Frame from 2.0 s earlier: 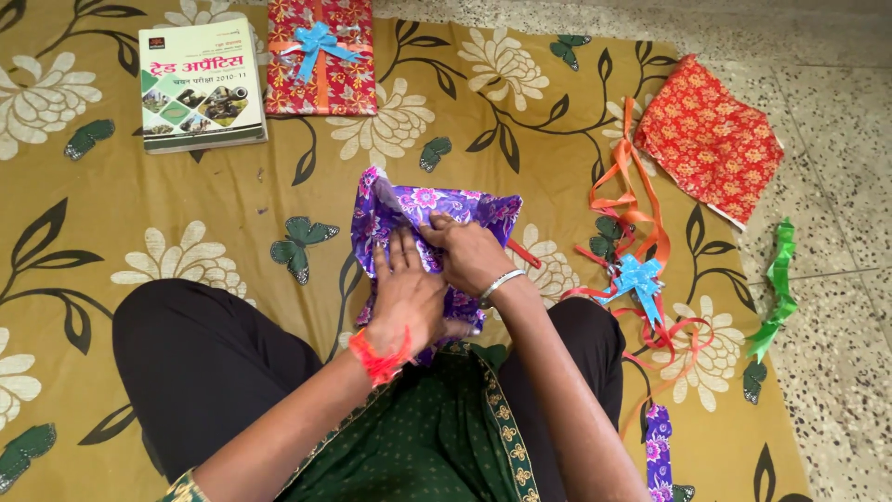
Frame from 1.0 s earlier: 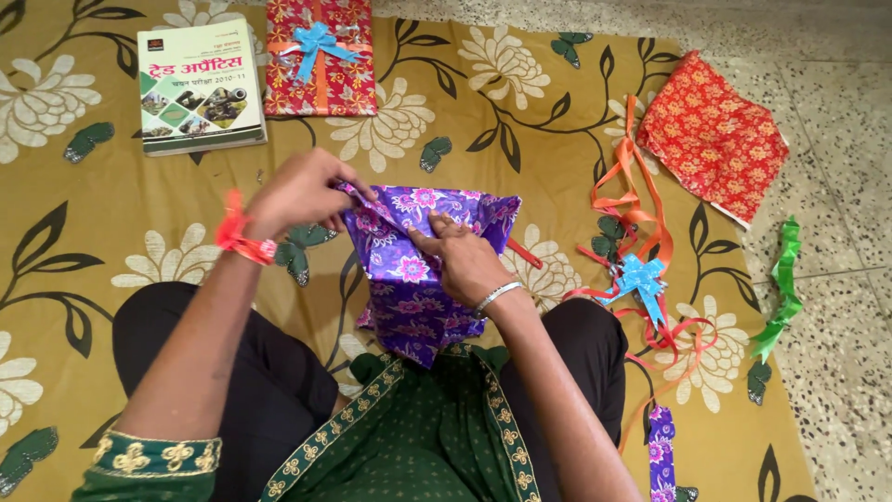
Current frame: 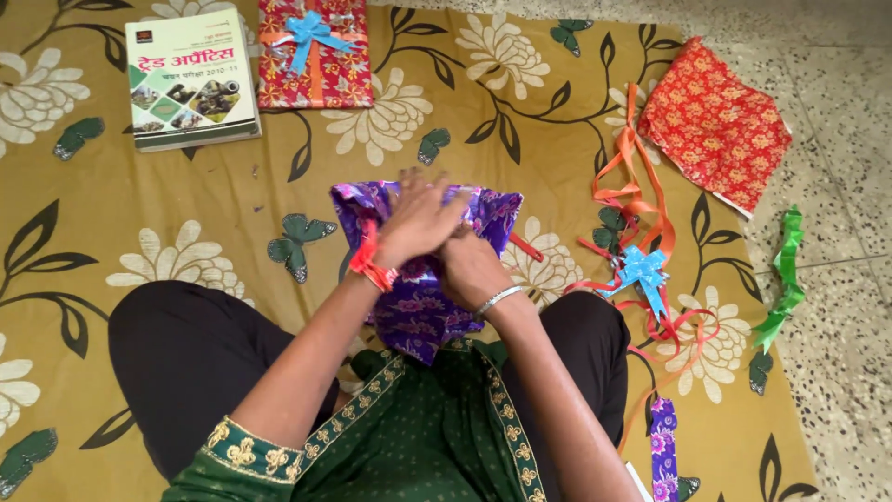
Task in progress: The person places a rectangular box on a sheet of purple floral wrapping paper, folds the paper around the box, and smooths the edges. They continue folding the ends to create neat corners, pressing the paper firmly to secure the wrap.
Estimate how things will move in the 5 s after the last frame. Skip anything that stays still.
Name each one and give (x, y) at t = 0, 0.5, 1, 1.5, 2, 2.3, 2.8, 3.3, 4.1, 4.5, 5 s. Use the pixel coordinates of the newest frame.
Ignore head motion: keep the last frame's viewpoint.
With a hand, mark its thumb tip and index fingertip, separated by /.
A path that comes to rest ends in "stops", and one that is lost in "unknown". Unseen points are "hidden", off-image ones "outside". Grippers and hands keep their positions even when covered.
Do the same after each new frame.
left hand: (471, 197)/(447, 171) (455, 218)/(441, 196) (447, 222)/(452, 194) (467, 232)/(452, 196) (468, 232)/(451, 195) (471, 233)/(452, 195) (472, 231)/(452, 192) (473, 230)/(453, 189) (472, 228)/(453, 189) (465, 238)/(450, 192) (455, 258)/(431, 201)
right hand: (451, 261)/(440, 244) (453, 273)/(442, 250) (459, 266)/(437, 251) (501, 165)/(518, 179) (507, 195)/(520, 195) (482, 200)/(511, 201) (529, 164)/(534, 168) (530, 203)/(519, 203) (519, 197)/(518, 186) (459, 192)/(458, 170) (443, 213)/(435, 190)

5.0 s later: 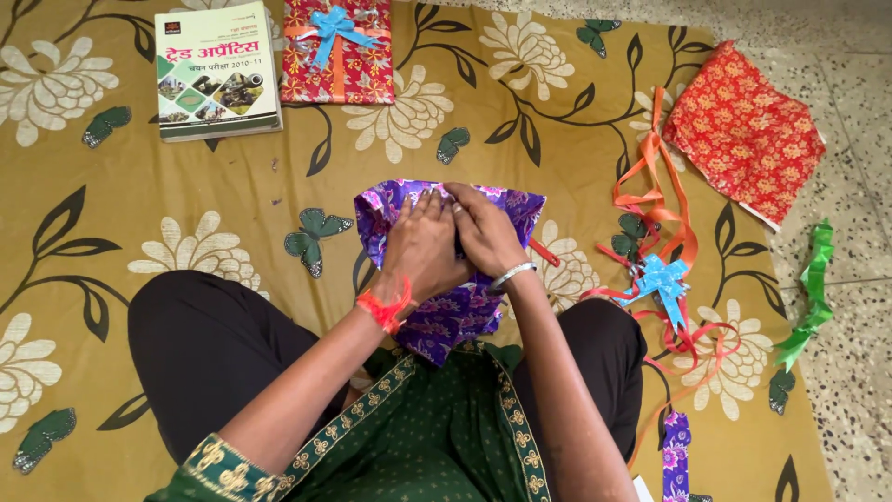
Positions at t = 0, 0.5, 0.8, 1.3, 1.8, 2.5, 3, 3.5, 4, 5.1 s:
left hand: (468, 256)/(446, 197) (370, 229)/(353, 196) (384, 201)/(399, 196) (328, 157)/(323, 131) (390, 194)/(396, 199) (365, 178)/(364, 159) (337, 176)/(348, 209) (362, 218)/(365, 170) (358, 195)/(364, 182) (357, 197)/(374, 189)
right hand: (457, 210)/(450, 186) (415, 232)/(407, 195) (409, 232)/(402, 191) stops

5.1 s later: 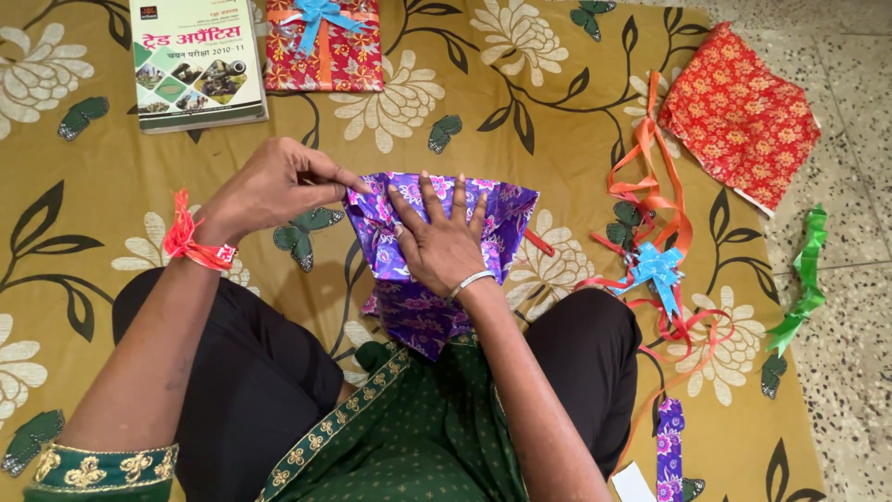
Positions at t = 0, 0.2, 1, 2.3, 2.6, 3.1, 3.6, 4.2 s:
left hand: (343, 192)/(360, 183) (346, 195)/(361, 190) (345, 190)/(355, 190) (334, 195)/(348, 187) (343, 192)/(339, 195) (401, 213)/(400, 210) (412, 211)/(399, 185) (353, 198)/(371, 190)
right hand: (397, 231)/(391, 186) (397, 231)/(390, 187) (396, 231)/(390, 187) (396, 231)/(391, 190) (394, 231)/(390, 188) (387, 239)/(391, 190) (397, 258)/(397, 212) (379, 250)/(387, 193)

